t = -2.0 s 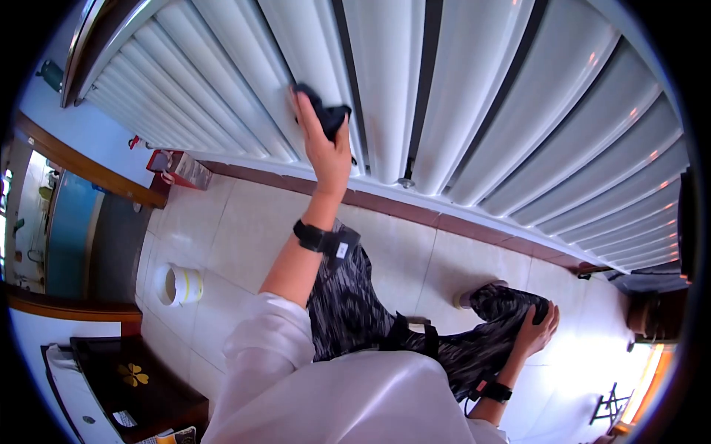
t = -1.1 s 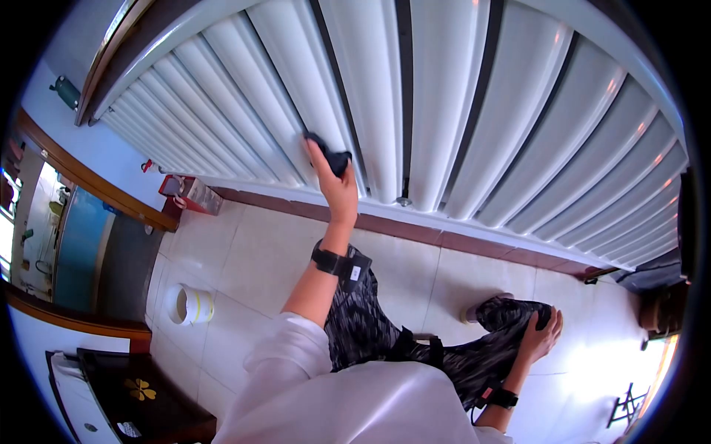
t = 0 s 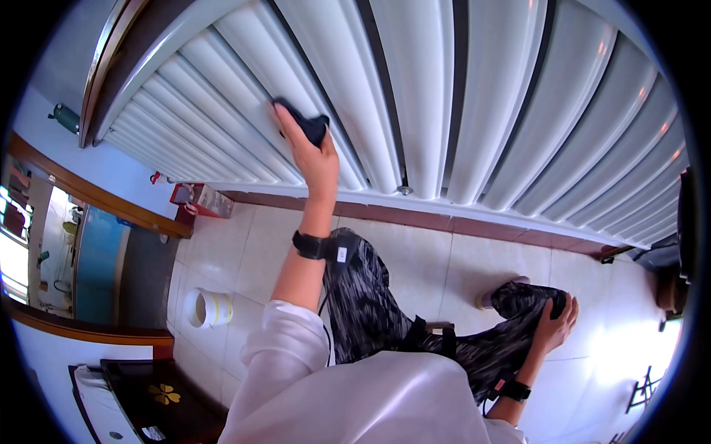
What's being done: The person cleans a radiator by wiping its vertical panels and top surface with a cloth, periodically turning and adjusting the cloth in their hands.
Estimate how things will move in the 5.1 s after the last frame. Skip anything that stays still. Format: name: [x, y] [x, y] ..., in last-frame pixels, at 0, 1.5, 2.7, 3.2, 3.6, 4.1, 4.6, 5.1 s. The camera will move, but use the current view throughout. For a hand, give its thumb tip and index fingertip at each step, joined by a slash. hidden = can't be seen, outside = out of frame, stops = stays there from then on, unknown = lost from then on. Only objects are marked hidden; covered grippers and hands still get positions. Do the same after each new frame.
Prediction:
black cleaning cloth: [306, 123] [362, 139] [390, 218] [184, 70] [269, 144] [234, 108] [332, 188] [296, 168]
left hand: [324, 126]/[277, 106] [358, 150]/[378, 133] [387, 201]/[385, 197] [215, 61]/[179, 49] [282, 154]/[279, 128] [260, 112]/[243, 88] [331, 186]/[315, 180] [295, 167]/[281, 156]

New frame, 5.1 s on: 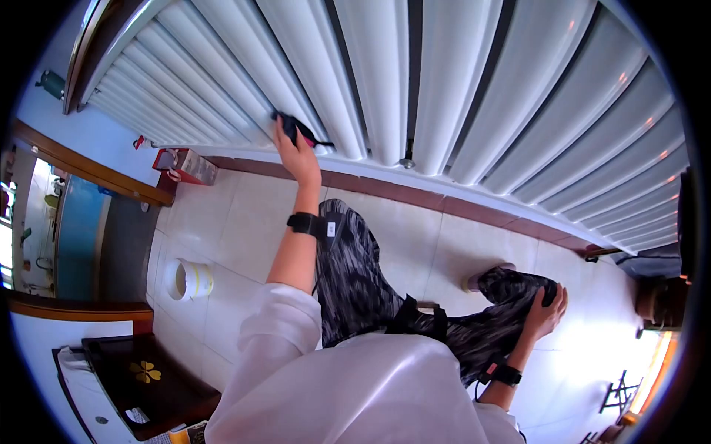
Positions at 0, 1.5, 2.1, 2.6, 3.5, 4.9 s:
black cleaning cloth: [297, 130] [360, 165] [270, 127] [375, 174] [447, 247] [372, 162]
left hand: [296, 129]/[281, 116] [365, 174]/[370, 160] [264, 115]/[265, 113] [375, 173]/[370, 158] [431, 215]/[451, 223] [367, 169]/[364, 151]
right hand: [545, 290]/[561, 285] [545, 289]/[560, 283] [545, 291]/[560, 287] [545, 292]/[561, 287] [464, 262]/[464, 242] [471, 289]/[478, 276]

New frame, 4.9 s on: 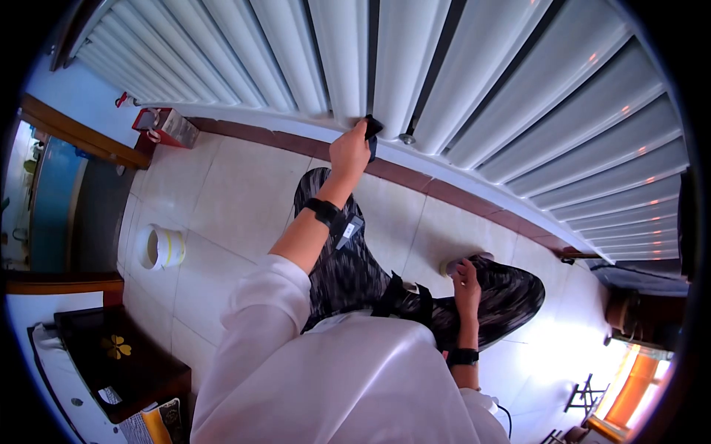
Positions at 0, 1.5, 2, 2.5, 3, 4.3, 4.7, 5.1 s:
black cleaning cloth: [371, 133] [304, 111] [330, 115] [173, 26] [240, 55] [268, 97] [228, 25] [279, 111]
left hand: [365, 140]/[365, 121] [313, 111]/[302, 103] [341, 135]/[330, 108] [161, 23]/[169, 13] [255, 71]/[244, 45] [282, 100]/[266, 88] [251, 39]/[252, 9] [291, 124]/[291, 103]
right hand: [457, 274]/[465, 261] [442, 277]/[443, 271] [441, 278]/[444, 271] [440, 282]/[443, 274] [436, 280]/[440, 270] stops

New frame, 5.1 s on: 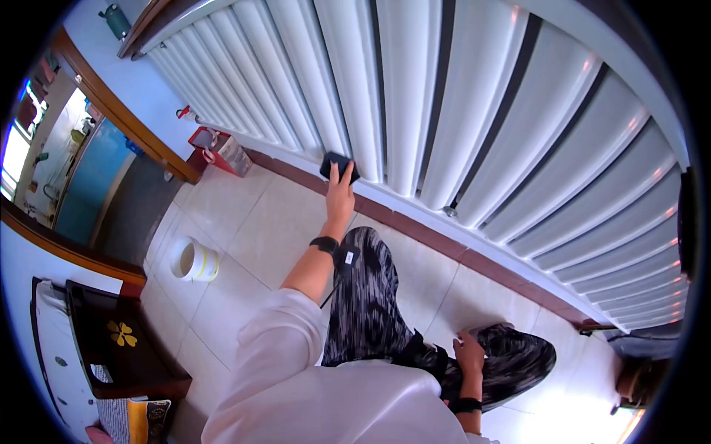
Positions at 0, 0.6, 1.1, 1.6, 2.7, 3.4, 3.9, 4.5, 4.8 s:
black cleaning cloth: [339, 168] [337, 138] [336, 135] [331, 118] [345, 172] [320, 141] [355, 168] [360, 187] [405, 208]
left hand: [347, 182]/[350, 162] [340, 158]/[344, 134] [340, 154]/[346, 134] [335, 139]/[341, 117] [350, 188]/[355, 170] [328, 148]/[316, 131] [365, 184]/[352, 160] [356, 183]/[354, 176] [400, 209]/[395, 195]

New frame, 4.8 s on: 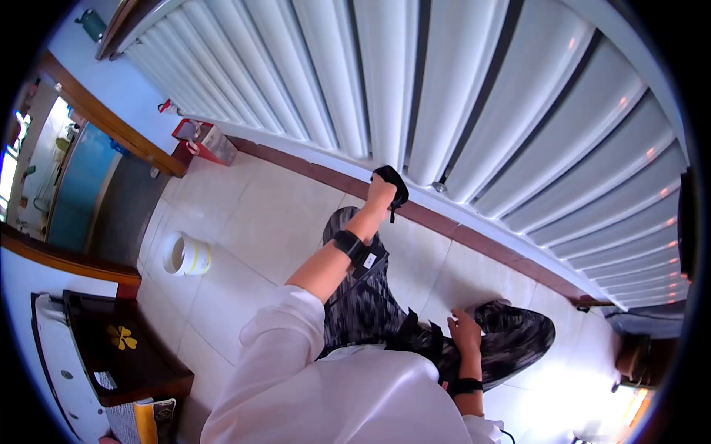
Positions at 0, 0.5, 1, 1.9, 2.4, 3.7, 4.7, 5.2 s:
black cleaning cloth: [392, 185] [491, 268] [518, 286] hidden [558, 259] [642, 250] [634, 249] hidden
left hand: [387, 187]/[382, 173] [472, 273]/[490, 269] [471, 241]/[484, 217] unknown
right hand: [450, 320]/[454, 312] [503, 306]/[504, 289] [527, 289]/[523, 279] unknown

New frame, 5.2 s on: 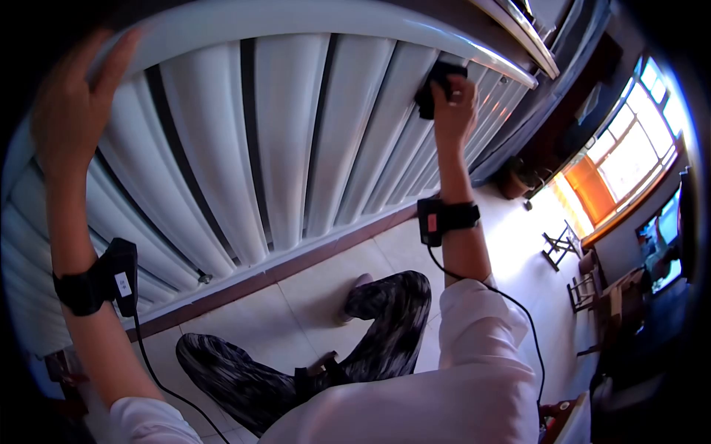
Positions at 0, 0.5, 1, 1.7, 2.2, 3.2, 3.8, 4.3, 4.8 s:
black cleaning cloth: [439, 89] [367, 219] [445, 164] [393, 192] [469, 72] [464, 90] [385, 195] [346, 256] [416, 196]
left hand: [122, 59]/[105, 35] [109, 69]/[93, 51] [110, 61]/[97, 45] [118, 50]/[104, 42] [113, 60]/[101, 51] [117, 57]/[104, 48] [111, 66]/[97, 54] [117, 75]/[109, 51] [233, 338]/[227, 322]
right hand: [435, 85]/[450, 83] [365, 216]/[373, 214] [462, 169]/[459, 162] [377, 197]/[398, 188] [448, 73]/[465, 66] [453, 105]/[469, 86] [379, 215]/[380, 193] [359, 257]/[342, 247] [412, 199]/[414, 195]

